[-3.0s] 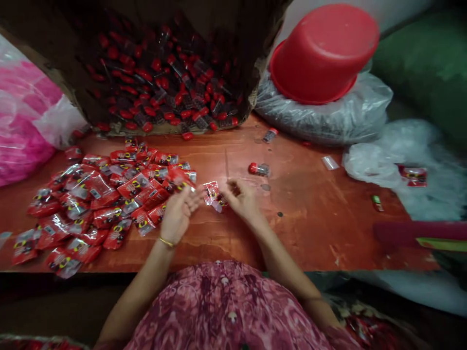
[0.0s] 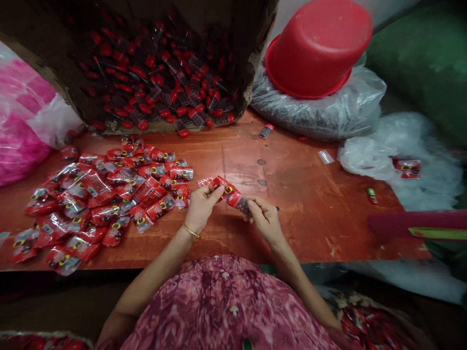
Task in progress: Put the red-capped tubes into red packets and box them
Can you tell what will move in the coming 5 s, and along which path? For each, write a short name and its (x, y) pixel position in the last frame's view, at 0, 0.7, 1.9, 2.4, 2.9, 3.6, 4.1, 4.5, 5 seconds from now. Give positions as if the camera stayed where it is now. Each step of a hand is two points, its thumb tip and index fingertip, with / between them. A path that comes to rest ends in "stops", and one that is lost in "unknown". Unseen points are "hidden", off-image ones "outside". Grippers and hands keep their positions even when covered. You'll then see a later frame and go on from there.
red packet: (223, 188) (219, 182) (214, 169) (205, 173) (214, 177) (222, 182) (225, 184) (224, 189) (229, 190)
red-capped tube: (240, 202) (234, 193) (226, 191) (220, 192) (238, 194) (237, 190) (234, 197) (232, 202) (239, 199)
left hand: (227, 186)/(224, 190) (230, 186)/(229, 186) (203, 175)/(216, 183) (202, 167)/(210, 175) (211, 174)/(215, 180) (218, 176)/(226, 183) (223, 179)/(228, 189) (225, 181)/(227, 192) (233, 193)/(229, 204)
right hand: (246, 202)/(239, 204) (231, 195)/(232, 193) (230, 191)/(231, 190) (227, 198)/(223, 194) (242, 193)/(242, 187) (231, 195)/(233, 181) (233, 192)/(235, 183) (239, 192)/(236, 185) (238, 194)/(235, 189)

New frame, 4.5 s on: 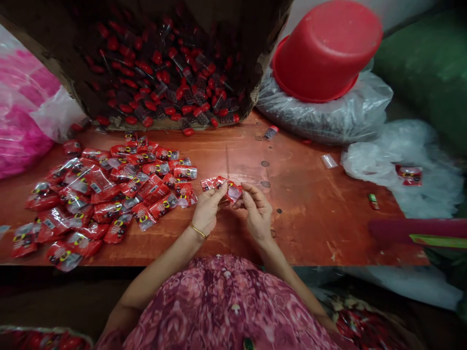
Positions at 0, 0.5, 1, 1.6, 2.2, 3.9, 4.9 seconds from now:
red packet: (229, 190) (233, 190) (229, 186) (217, 184) (223, 189) (217, 193) hidden
red-capped tube: (238, 203) (244, 200) (249, 197) (244, 196) (244, 206) (224, 198) hidden
left hand: (231, 182)/(232, 193) (238, 193)/(233, 204) (231, 186)/(228, 194) (220, 180)/(217, 188) (223, 184)/(221, 196) (225, 194)/(226, 201) unknown
right hand: (244, 193)/(241, 186) (242, 195)/(239, 189) (243, 199)/(244, 182) (252, 201)/(250, 198) (253, 207)/(251, 205) (221, 202)/(228, 203) (164, 120)/(164, 105)

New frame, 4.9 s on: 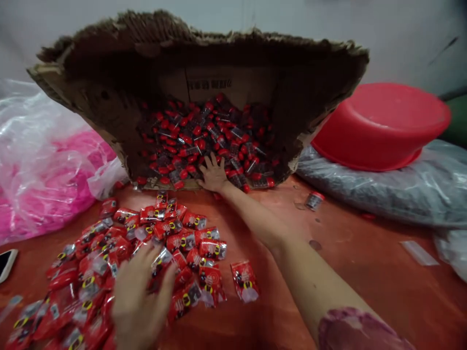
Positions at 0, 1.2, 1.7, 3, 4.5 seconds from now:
red packet: (244, 280) (244, 280) (248, 270) (253, 297) (258, 306)
red-capped tube: hidden (272, 298) (279, 296) (279, 296) outside
bunch of red-capped tubes: (217, 178) (285, 230) stops
right hand: (196, 182)/(198, 167) (263, 294)/(261, 281) (260, 288)/(257, 297) (265, 309)/(259, 322) outside

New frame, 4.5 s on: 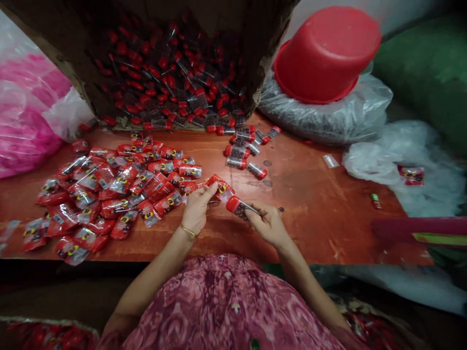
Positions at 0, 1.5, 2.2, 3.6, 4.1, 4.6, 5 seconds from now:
red-capped tube: (240, 207) (221, 196) (226, 199) hidden hidden hidden hidden
red-capped tube: (257, 170) (257, 170) (257, 170) (253, 169) (253, 184) stops
left hand: (220, 183)/(218, 190) (220, 186)/(224, 197) (230, 191)/(225, 193) (133, 165)/(161, 161) (213, 191)/(213, 189) (216, 192)/(215, 187) (218, 182)/(220, 185)
right hand: (246, 212)/(238, 212) (226, 199)/(226, 197) (223, 202)/(224, 197) (256, 175)/(252, 168) (255, 192)/(250, 186) (241, 194)/(235, 192) (239, 196)/(233, 194)

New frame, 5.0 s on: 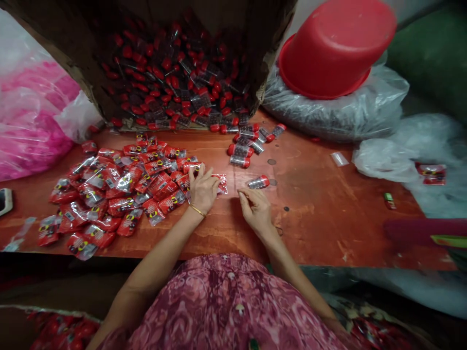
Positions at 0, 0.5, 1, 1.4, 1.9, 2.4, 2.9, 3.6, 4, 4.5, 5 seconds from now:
red packet: (219, 184) (230, 184) (227, 186) (225, 188) (223, 184) (228, 190) (227, 186) (216, 182) (195, 180) hidden hidden
red-capped tube: (258, 183) (258, 183) (258, 183) (256, 184) (272, 188) (247, 209) (241, 199) (226, 193) hidden hidden hidden
red-capped tube: (239, 161) (239, 161) (239, 161) (239, 161) (239, 161) (239, 161) (239, 161) (239, 161) (239, 161) (252, 183) (267, 183)
left hand: (220, 181)/(222, 183) (226, 181)/(221, 174) (233, 186)/(228, 191) (230, 181)/(225, 188) (225, 179)/(223, 186) (232, 186)/(230, 191) (240, 190)/(234, 188) (229, 183)/(231, 193) (208, 180)/(212, 187) (217, 185)/(217, 179) (229, 181)/(231, 182)
right hand: (241, 194)/(235, 193) (234, 186)/(231, 194) (235, 188)/(232, 198) (251, 185)/(258, 179) (269, 193)/(267, 187) (253, 205)/(245, 206) (248, 198)/(241, 196) (233, 194)/(233, 193) (219, 183)/(225, 182) (258, 186)/(245, 183) (245, 191)/(241, 187)

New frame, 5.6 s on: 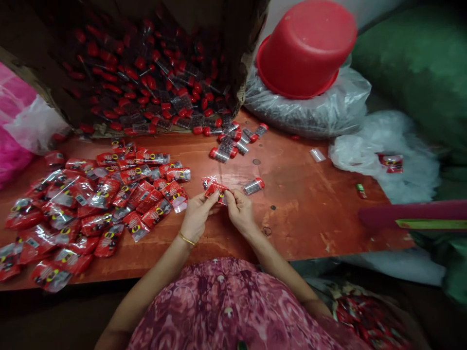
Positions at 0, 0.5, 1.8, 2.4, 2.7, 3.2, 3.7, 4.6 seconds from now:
red packet: (217, 193) (214, 189) (217, 193) (214, 190) (210, 188) (205, 188) (206, 190) hidden
red-capped tube: (253, 187) (254, 186) (239, 209) (232, 202) (227, 202) (218, 200) (208, 199) hidden
left hand: (221, 192)/(222, 194) (216, 187)/(212, 191) (219, 192)/(221, 199) (227, 198)/(222, 194) (224, 196)/(222, 197) (217, 191)/(219, 200) (208, 192)/(212, 202) (173, 181)/(182, 175)
right hand: (226, 193)/(226, 204) (241, 183)/(250, 182) (245, 211)/(242, 209) (237, 204)/(233, 202) (229, 205)/(227, 207) (219, 203)/(218, 206) (203, 202)/(212, 207) (229, 187)/(230, 176)

